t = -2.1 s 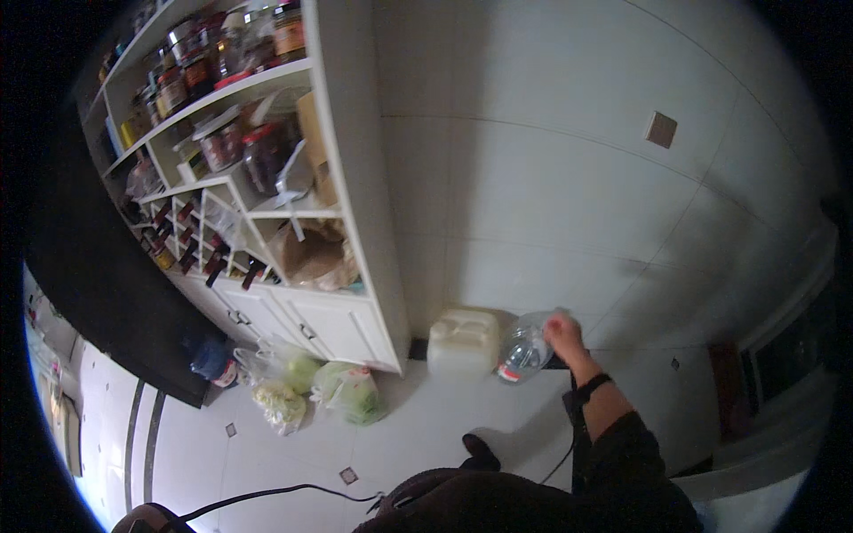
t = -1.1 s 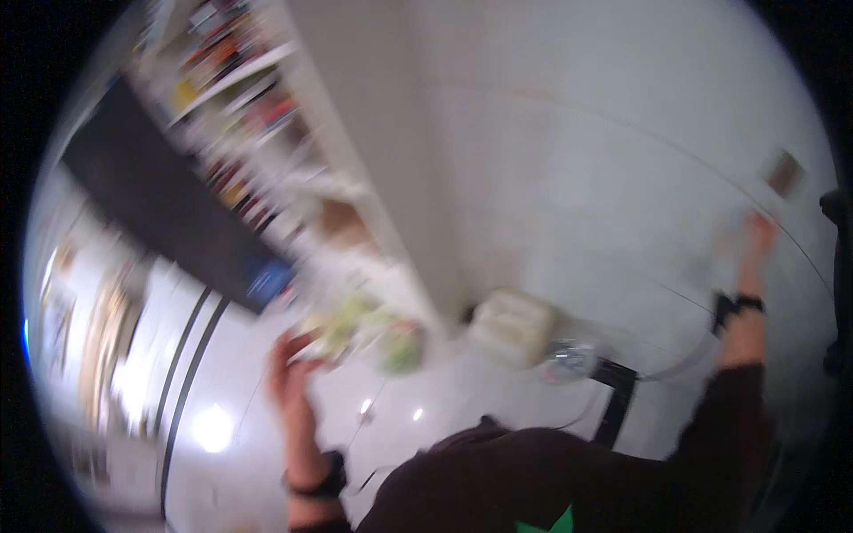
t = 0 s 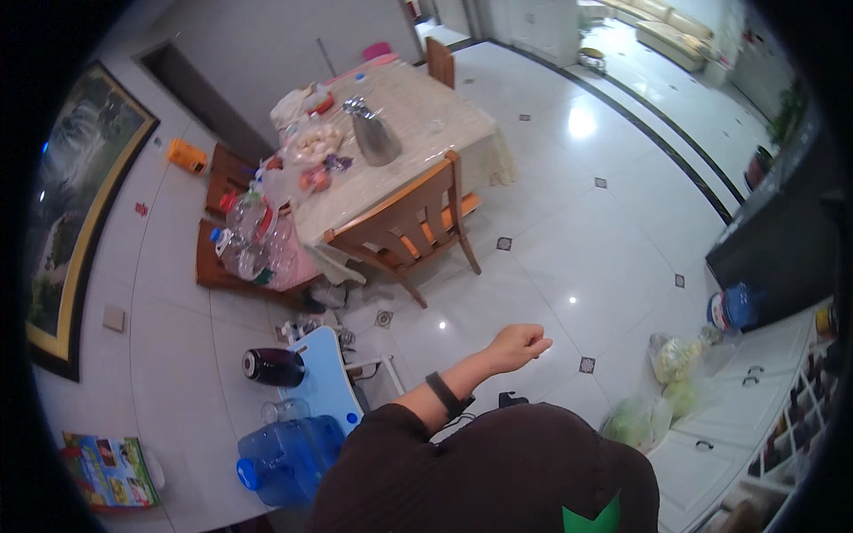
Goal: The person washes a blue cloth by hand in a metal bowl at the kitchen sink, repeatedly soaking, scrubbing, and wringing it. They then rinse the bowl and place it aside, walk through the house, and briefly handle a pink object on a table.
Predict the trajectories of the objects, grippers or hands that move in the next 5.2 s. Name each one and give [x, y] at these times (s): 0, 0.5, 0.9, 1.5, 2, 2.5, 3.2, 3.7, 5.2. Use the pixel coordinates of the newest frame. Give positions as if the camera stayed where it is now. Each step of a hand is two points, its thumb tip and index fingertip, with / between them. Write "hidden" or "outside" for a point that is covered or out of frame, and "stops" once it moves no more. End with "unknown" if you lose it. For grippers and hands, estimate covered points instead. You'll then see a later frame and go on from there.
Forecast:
left hand: [550, 342]/[536, 350] [579, 256]/[561, 268] [585, 192]/[574, 203] [627, 110]/[619, 111] [643, 81]/[635, 83] [646, 49]/[641, 49] [636, 32]/[632, 33] [631, 16]/[629, 17] outside
right hand: [627, 456]/[627, 460] [660, 346]/[663, 352] [646, 214]/[655, 221] [694, 247]/[697, 254] [685, 117]/[689, 124] [698, 137]/[701, 142] [667, 50]/[668, 52] [676, 59]/[678, 63] [624, 10]/[625, 11]

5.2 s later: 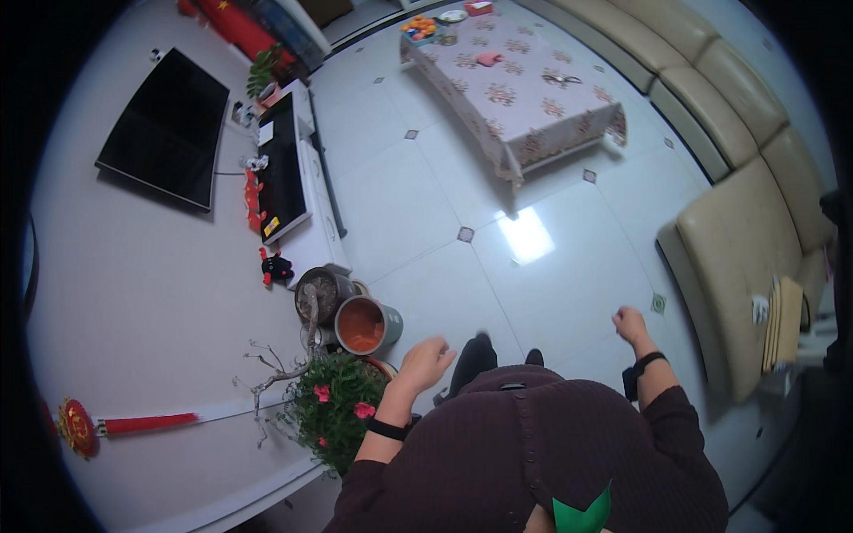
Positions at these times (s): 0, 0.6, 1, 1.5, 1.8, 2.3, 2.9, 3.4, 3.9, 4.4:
pink cloth: [489, 59] [489, 59] [489, 59] [489, 60] [479, 89] [459, 126] [429, 360] outside outside outside
left hand: [453, 356]/[443, 356] [384, 189]/[378, 195] [398, 166]/[393, 177] [406, 137]/[404, 144] [416, 128]/[415, 136] [450, 189]/[453, 198] [481, 353]/[477, 370] [451, 517]/[441, 522] outside outside
right hand: [613, 319]/[616, 321] [513, 148]/[519, 152] [487, 94]/[494, 92] [484, 70]/[489, 72] [484, 92]/[488, 92] [462, 126]/[463, 129] [437, 333]/[425, 356] [422, 514]/[420, 530] outside outside

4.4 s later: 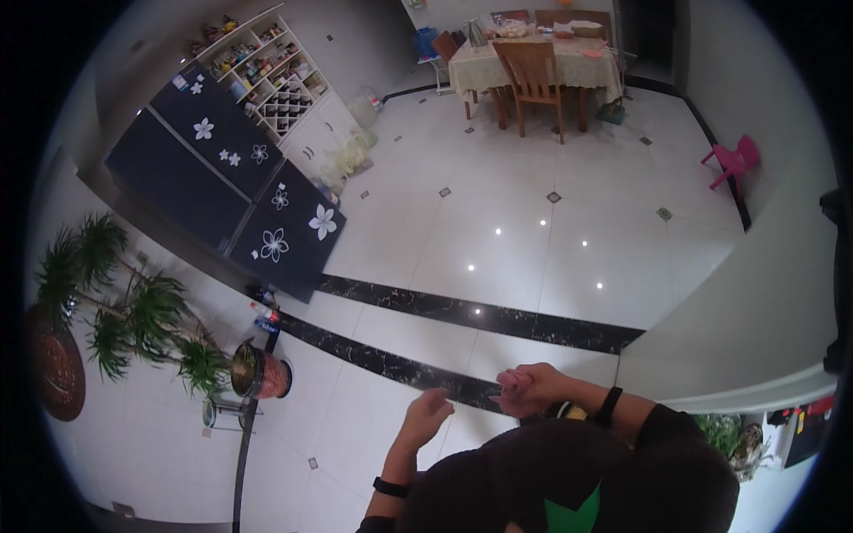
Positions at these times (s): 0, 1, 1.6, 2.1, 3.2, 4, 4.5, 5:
pink cloth: [514, 385] [525, 117] [521, 79] [535, 41] [556, 33] [600, 44] [647, 60] [647, 55]
pink fly swatter: [600, 51] [600, 51] [600, 51] [600, 51] [622, 77] [673, 133] [727, 161] [737, 172]
left hand: [451, 407]/[448, 393] [521, 133]/[524, 127] [521, 84]/[519, 90] [534, 46]/[529, 50] [552, 37]/[553, 40] [597, 48]/[595, 49] [645, 61]/[641, 61] [644, 57]/[641, 58]
right hand: [508, 393]/[513, 392] [553, 133]/[553, 139] [574, 77]/[575, 81] [592, 57]/[593, 60] [615, 64]/[618, 65] [669, 108]/[671, 109] [724, 133]/[724, 134] [685, 117]/[686, 119]

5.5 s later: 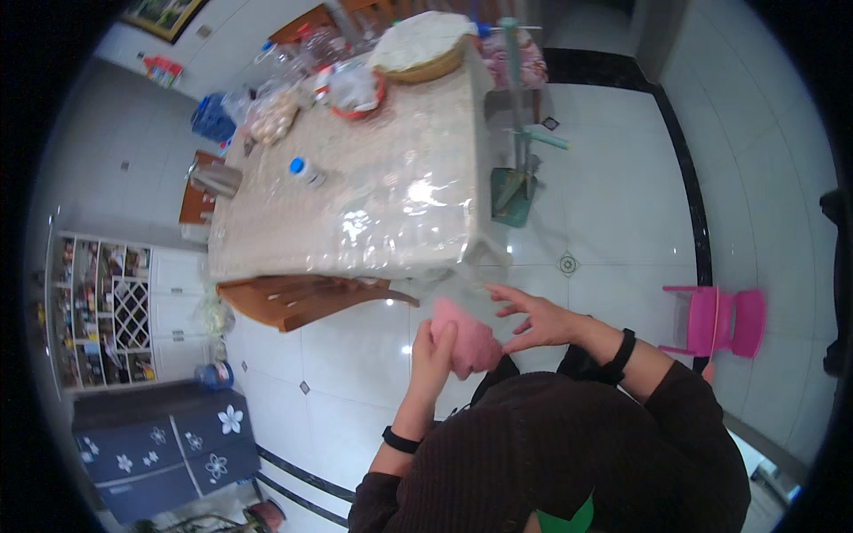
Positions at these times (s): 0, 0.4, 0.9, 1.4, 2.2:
pink cloth: [465, 338] [399, 312] [422, 139] [372, 214] [351, 207]
left hand: [453, 325]/[451, 321] [383, 329]/[385, 318] [311, 310]/[299, 304] [276, 317]/[267, 312] [284, 307]/[279, 314]
right hand: [508, 347]/[493, 296] [410, 320]/[382, 293] [430, 139]/[427, 111] [371, 212]/[364, 200] [357, 196]/[352, 189]

